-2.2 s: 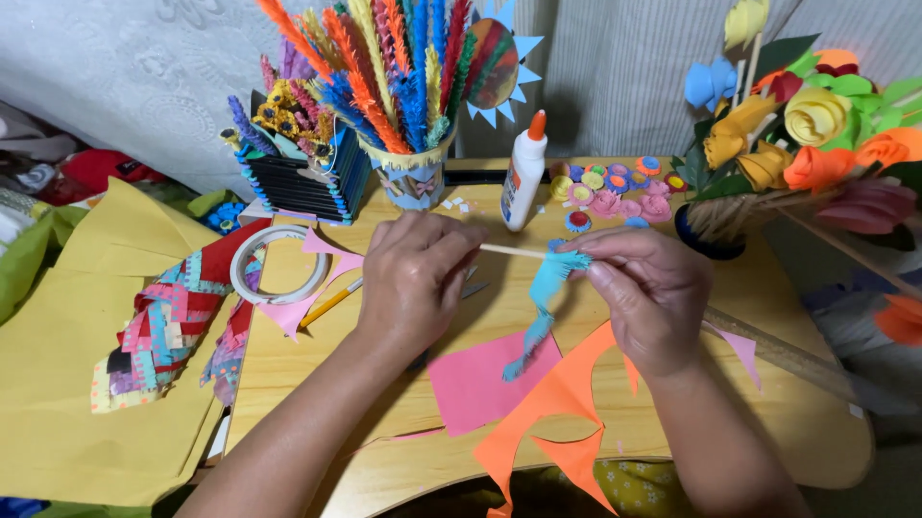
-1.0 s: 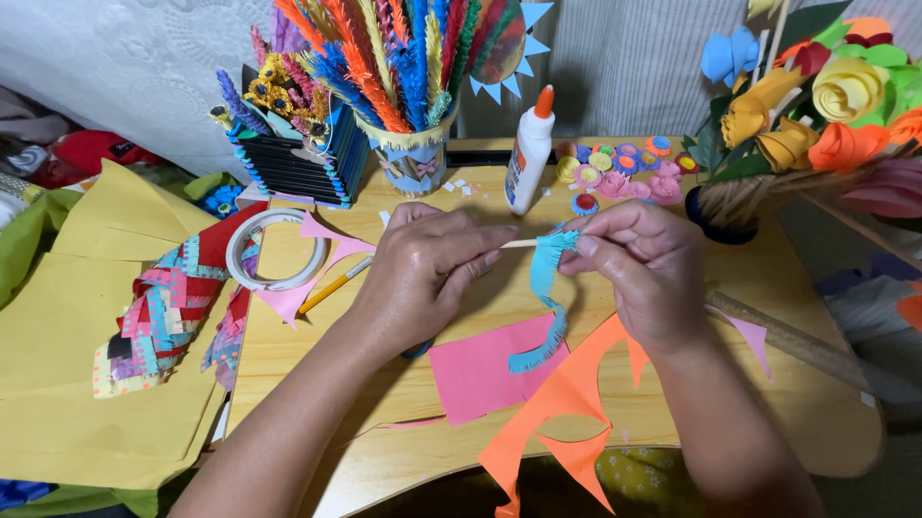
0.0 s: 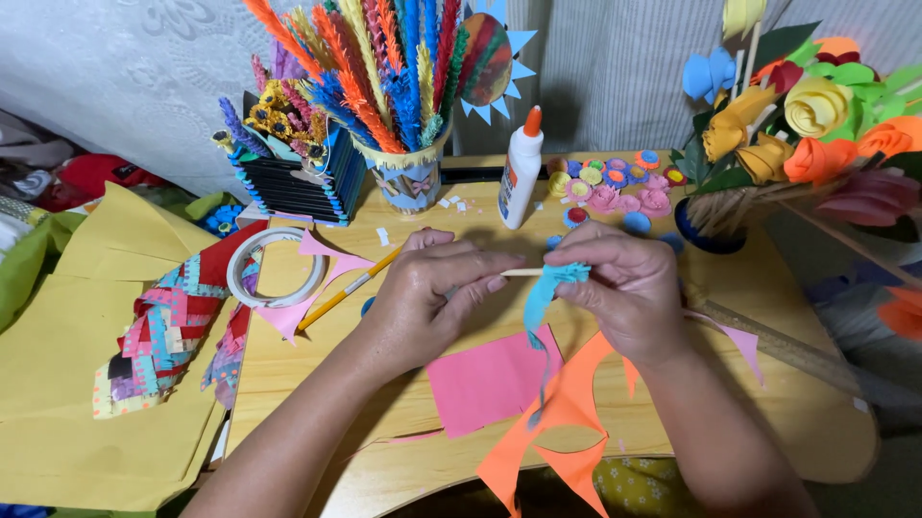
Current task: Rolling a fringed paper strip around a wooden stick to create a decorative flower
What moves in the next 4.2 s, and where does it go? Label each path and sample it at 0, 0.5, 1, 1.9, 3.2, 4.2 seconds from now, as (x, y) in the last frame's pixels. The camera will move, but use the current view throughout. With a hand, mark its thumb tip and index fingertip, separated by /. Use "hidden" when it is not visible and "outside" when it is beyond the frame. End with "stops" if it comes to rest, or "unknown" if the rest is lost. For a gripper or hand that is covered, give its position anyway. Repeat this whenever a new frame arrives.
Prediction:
wooden stick: (514, 272) (513, 285) (520, 286) (528, 288) (539, 301) (532, 298)
turquoise fringed paper strip: (537, 308) (502, 332) (507, 328) (518, 316) (617, 299) (572, 295)
left hand: (503, 281)/(523, 267) (510, 282)/(528, 275) (515, 288)/(531, 278) (521, 298)/(547, 280) (537, 314)/(561, 298) (534, 313)/(542, 298)
right hand: (553, 286)/(552, 253) (538, 318)/(533, 299) (546, 305)/(542, 283) (564, 282)/(560, 266) (594, 249)/(570, 234) (588, 242)/(565, 235)

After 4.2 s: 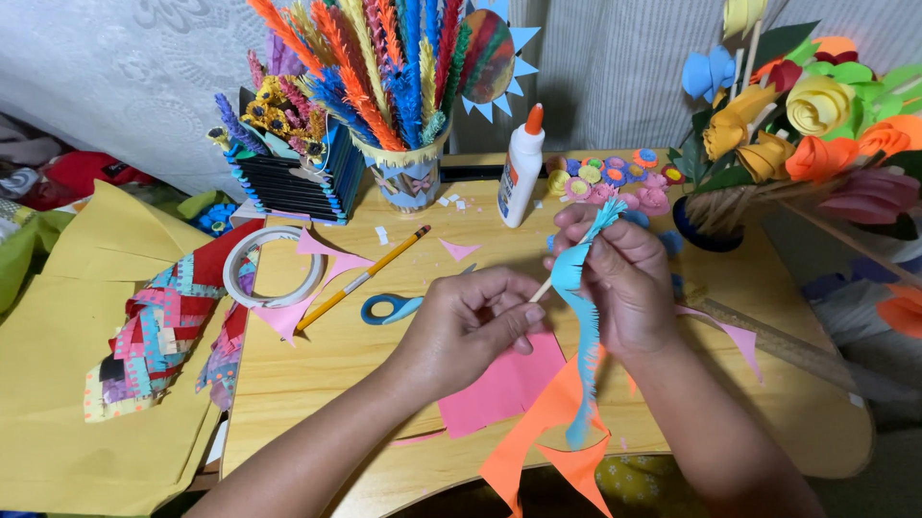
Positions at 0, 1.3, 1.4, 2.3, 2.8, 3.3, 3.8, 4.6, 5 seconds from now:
wooden stick: (536, 298) (494, 295) (495, 294) (507, 285) (506, 285) (503, 285) (510, 291) stops
turquoise fringed paper strip: (576, 295) (494, 298) (495, 296) (505, 302) (498, 308) (505, 311) (505, 320) (499, 318) (494, 335)
left hand: (539, 313)/(547, 298) (516, 265)/(510, 274) (515, 266)/(510, 275) (521, 272)/(507, 281) (517, 273)/(507, 279) (515, 271)/(504, 281) (524, 282)/(514, 289) (520, 276)/(512, 284) (524, 278)/(521, 280)
right hand: (592, 241)/(569, 234) (524, 280)/(522, 250) (523, 281)/(520, 250) (528, 276)/(526, 271) (530, 279)/(528, 278) (532, 265)/(525, 254) (538, 283)/(540, 278) (526, 285)/(532, 280) (533, 284)/(532, 282)

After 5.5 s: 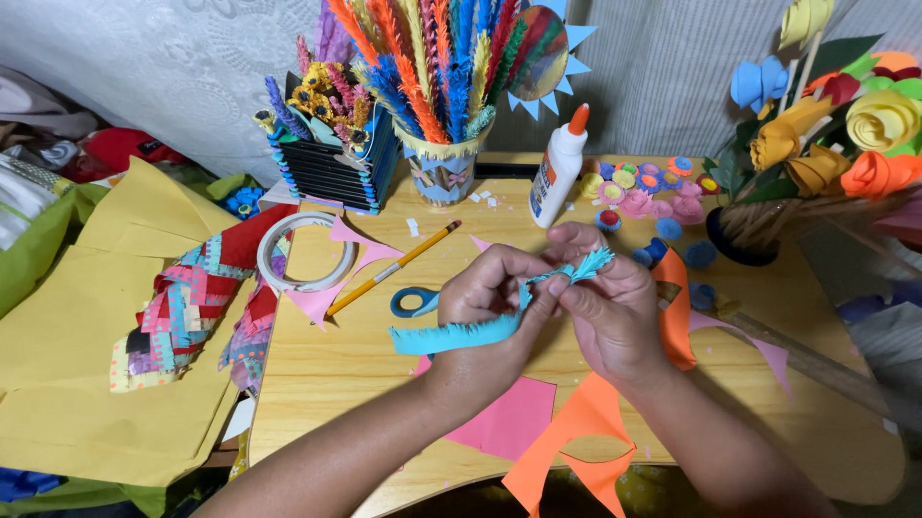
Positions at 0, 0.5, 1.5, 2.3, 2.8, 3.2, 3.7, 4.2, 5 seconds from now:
wooden stick: (545, 286) (581, 275) (643, 302) (589, 344) (580, 345) (584, 332) stops
turquoise fringed paper strip: (507, 325) (543, 319) (621, 200) (554, 271) (536, 265) (538, 262) (542, 253) stops
pink paper square: (500, 414) (500, 414) (513, 378) (491, 366) stops
left hand: (550, 279)/(546, 276) (560, 289)/(577, 274) (529, 342)/(521, 317) (548, 269)/(541, 239) (551, 280)/(542, 267) (549, 279)/(546, 263) (545, 269)/(541, 270) (543, 272)/(543, 272) (552, 271)/(549, 271)
right hand: (559, 283)/(560, 272) (599, 263)/(590, 251) (666, 191)/(666, 208) (567, 266)/(563, 272) (554, 277)/(549, 271) (561, 279)/(553, 259) (557, 279)/(555, 258) (568, 274)/(568, 249) (558, 286)/(559, 257)

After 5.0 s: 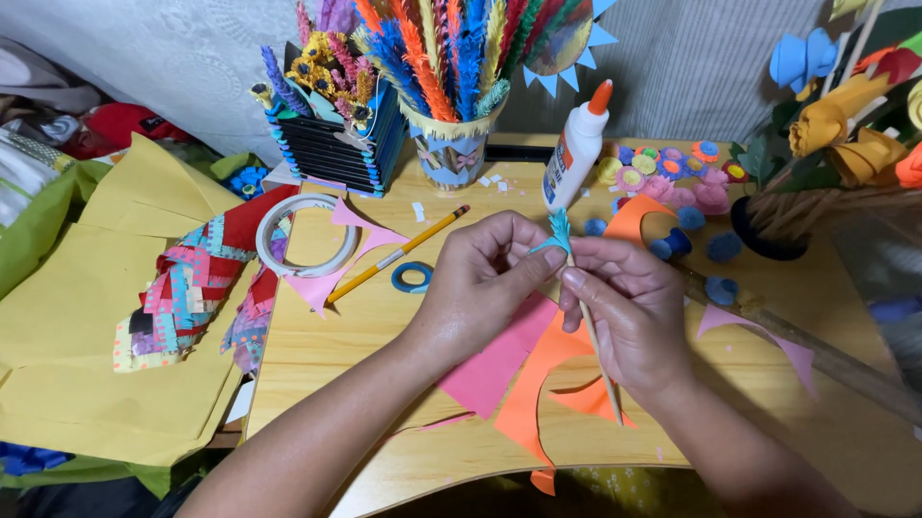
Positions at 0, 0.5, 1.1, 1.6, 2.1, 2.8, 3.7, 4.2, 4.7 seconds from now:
wooden stick: (589, 322) (588, 324) (584, 322) (585, 324) (581, 325) (567, 332) (564, 326) (561, 326) (559, 319)
turquoise fringed paper strip: (556, 239) (555, 239) (551, 234) (552, 235) (550, 236) (542, 234) (541, 232) (546, 233) (537, 229)
left hand: (564, 258)/(561, 258) (564, 260)/(560, 264) (559, 253)/(549, 256) (557, 250)/(546, 236) (558, 252)/(533, 216) (550, 247)/(525, 207) (547, 245)/(526, 193) (561, 252)/(531, 191) (551, 245)/(521, 184)
right hand: (570, 273)/(572, 243) (572, 274)/(567, 245) (564, 280)/(564, 244) (567, 275)/(566, 241) (569, 275)/(562, 242) (553, 284)/(555, 246) (559, 275)/(562, 237) stops

